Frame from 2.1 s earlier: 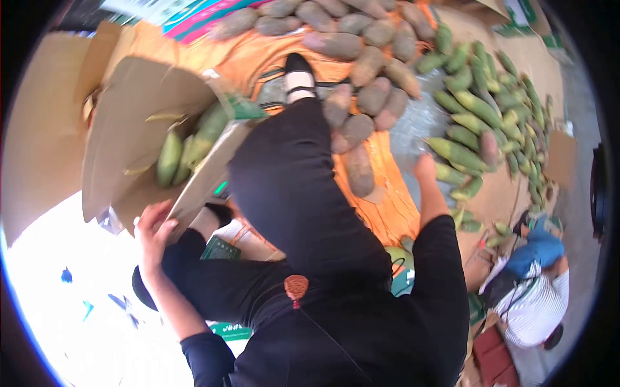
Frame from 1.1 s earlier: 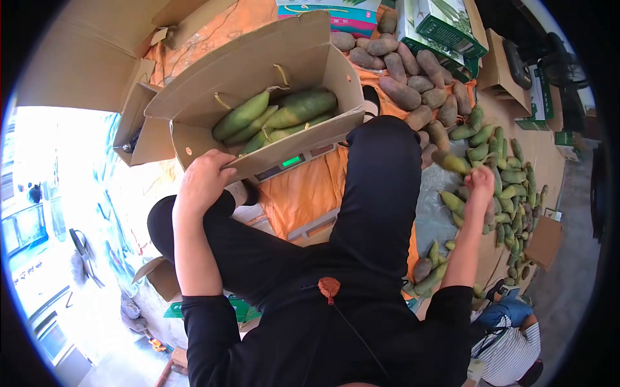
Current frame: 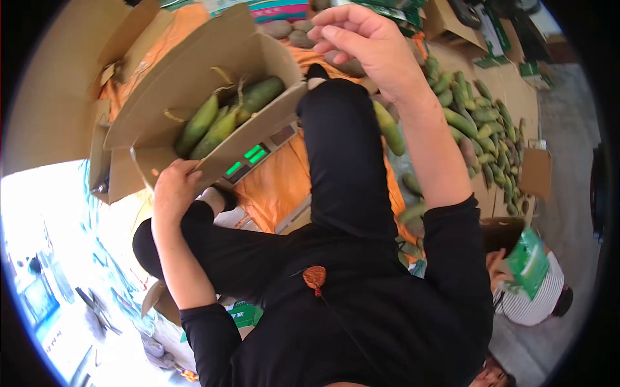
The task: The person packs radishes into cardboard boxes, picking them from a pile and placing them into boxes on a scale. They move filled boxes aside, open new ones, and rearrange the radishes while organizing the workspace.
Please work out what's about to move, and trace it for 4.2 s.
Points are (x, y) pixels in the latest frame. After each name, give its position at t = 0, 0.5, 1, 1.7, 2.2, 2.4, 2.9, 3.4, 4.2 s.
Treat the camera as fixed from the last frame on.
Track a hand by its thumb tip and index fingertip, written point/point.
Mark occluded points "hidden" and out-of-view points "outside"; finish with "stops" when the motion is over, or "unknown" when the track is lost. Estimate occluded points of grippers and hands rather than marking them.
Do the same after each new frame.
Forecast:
cardboard radish box with rope handles: (208, 111) (220, 103) (218, 99) (213, 101) (206, 112) (205, 115) (201, 113) (202, 110) (211, 113)
long green radish: hidden (428, 197) (428, 197) (405, 196) (410, 165) (412, 147) (413, 71) (233, 79) (224, 94)
right hand: (329, 33)/(317, 27) (376, 157)/(376, 154) (372, 192)/(374, 189) (372, 187)/(378, 190) (378, 186)/(381, 190) (386, 182)/(394, 177) (444, 82)/(465, 65) (276, 37)/(288, 19) (366, 169)/(367, 166)

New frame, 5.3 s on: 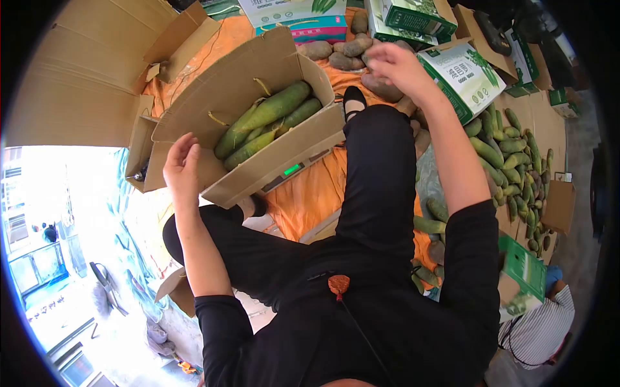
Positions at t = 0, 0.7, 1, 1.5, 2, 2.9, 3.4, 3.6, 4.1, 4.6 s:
cardboard radish box with rope handles: (254, 121) (251, 126) (252, 125) (227, 122) (110, 244) (229, 373) (239, 330) (235, 322) (243, 315) hidden
left hand: (198, 148)/(194, 136) (193, 167)/(193, 163) (194, 163)/(195, 162) (158, 161)/(161, 166) (73, 271)/(80, 275) outside (224, 344)/(224, 341) (219, 336)/(219, 332) (170, 330)/(167, 327) (113, 288)/(106, 281)
right hand: (370, 65)/(367, 58) (320, 75)/(313, 69) (317, 75)/(310, 74) (301, 51)/(296, 51) (97, 118)/(108, 112) (234, 357)/(228, 345) (238, 324)/(238, 315) (227, 314)/(228, 309) (274, 71)/(271, 59) (376, 77)/(401, 82)

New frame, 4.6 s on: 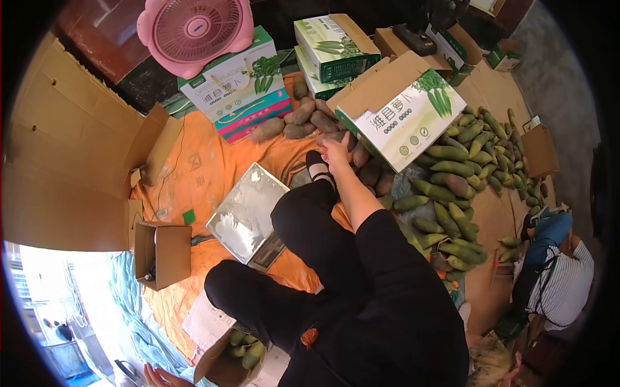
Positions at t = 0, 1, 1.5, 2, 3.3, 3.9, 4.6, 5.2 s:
green and white radish box: (397, 111) (414, 94) (381, 36) (344, 68) stops
green and white radish box: (376, 123) (376, 123) (376, 123) (376, 123) (431, 110) (354, 112) (223, 179) (240, 203)
left hand: (156, 370)/(149, 365) (188, 280)/(185, 268) (192, 251)/(192, 239) (203, 218)/(206, 206) (235, 212)/(240, 199) (245, 212)/(236, 187) (225, 230)/(225, 223) (246, 237)/(242, 234)
right hand: (324, 141)/(347, 134) (388, 110)/(388, 111) (372, 65)/(371, 65) (331, 110)/(330, 105) (425, 130)/(427, 132) (412, 118)/(403, 112) (324, 114)/(314, 104) (363, 218)/(362, 216)

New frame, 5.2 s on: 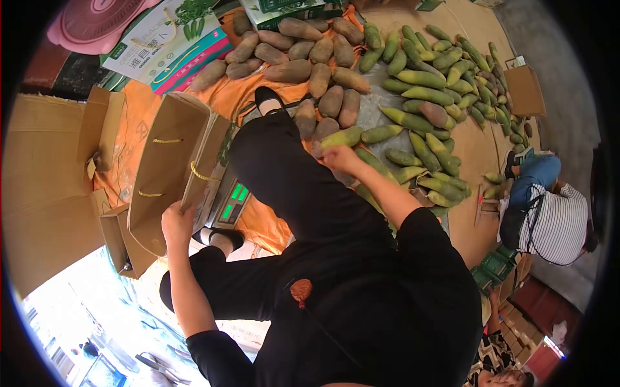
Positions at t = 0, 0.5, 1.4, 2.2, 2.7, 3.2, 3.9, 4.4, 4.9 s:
green and white radish box: (179, 169) (179, 167) (177, 169) (176, 171) (179, 169) (177, 201) (190, 166) (185, 167) (178, 173)
green radish: (341, 138) (338, 139) (311, 77) hidden hidden hidden hidden hidden (204, 155)
green radish: (376, 164) (376, 164) (376, 164) (376, 164) (376, 164) (376, 164) (376, 164) (371, 163) (351, 146)
left hand: (191, 208)/(188, 204) (194, 210)/(191, 204) (194, 213)/(192, 209) (196, 214)/(194, 210) (197, 213)/(194, 209) (199, 213)/(196, 211) (195, 223)/(184, 198) (196, 219)/(186, 199) (194, 217)/(193, 213)
right hand: (326, 157)/(324, 154) (335, 152)/(329, 136) (304, 86)/(309, 56) (204, 183)/(198, 175) (182, 185)/(177, 182) (160, 136)/(152, 124) (344, 177)/(343, 175) (375, 170)/(378, 159) (352, 165)/(360, 150)

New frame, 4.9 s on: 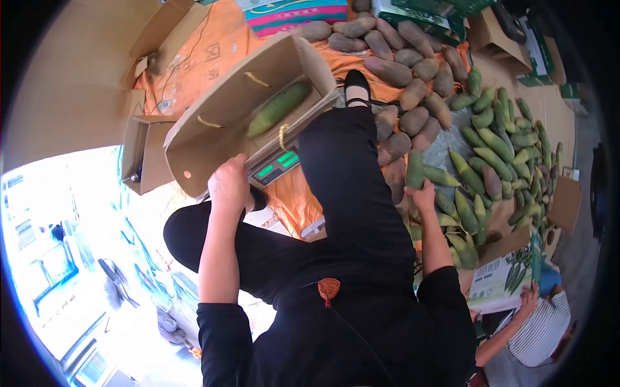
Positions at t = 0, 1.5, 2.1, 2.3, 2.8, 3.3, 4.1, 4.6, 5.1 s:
green and white radish box: (250, 114) (260, 118) (266, 113) (267, 107) (251, 108) (246, 111) (246, 117) (263, 113) (264, 114)
green radish: (415, 171) hidden hidden hidden (260, 140) stops
green radish: (441, 176) (441, 176) (441, 176) (438, 176) (430, 158) (350, 37) (243, 121) stops
right hand: (408, 190)/(420, 179) (359, 55)/(348, 34) (432, 171)/(427, 179) (432, 167)/(426, 174) (421, 157)/(421, 160) (366, 78)/(366, 34) (308, 99)/(304, 87) (405, 179)/(406, 176) (408, 214)/(412, 211)

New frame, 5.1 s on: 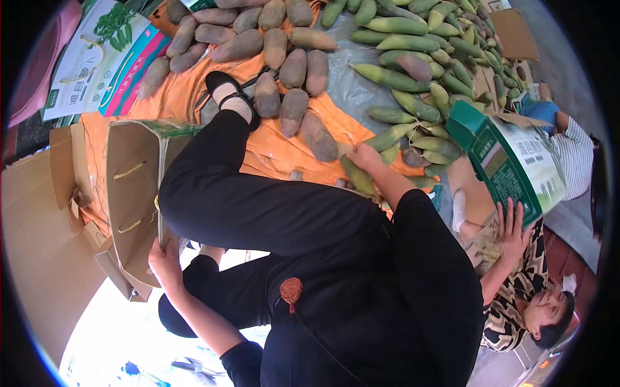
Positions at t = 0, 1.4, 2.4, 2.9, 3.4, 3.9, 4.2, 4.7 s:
green and white radish box: (145, 198) (133, 211) (145, 201) (141, 199) (137, 207) (137, 210) (135, 212) (132, 211)
long green radish: (357, 176) (136, 211) (157, 187) (167, 177) (167, 177) (167, 177) (167, 177) hidden
green radish: hidden hidden (360, 173) (337, 162) (295, 143) (210, 109) (52, 273) (136, 255)
right hand: (353, 156)/(356, 151) (136, 237)/(121, 242) (337, 142)/(334, 138) (351, 171)/(349, 168) (355, 167)/(346, 150) (239, 114)/(204, 78) (81, 228)/(37, 221) (126, 255)/(113, 245)

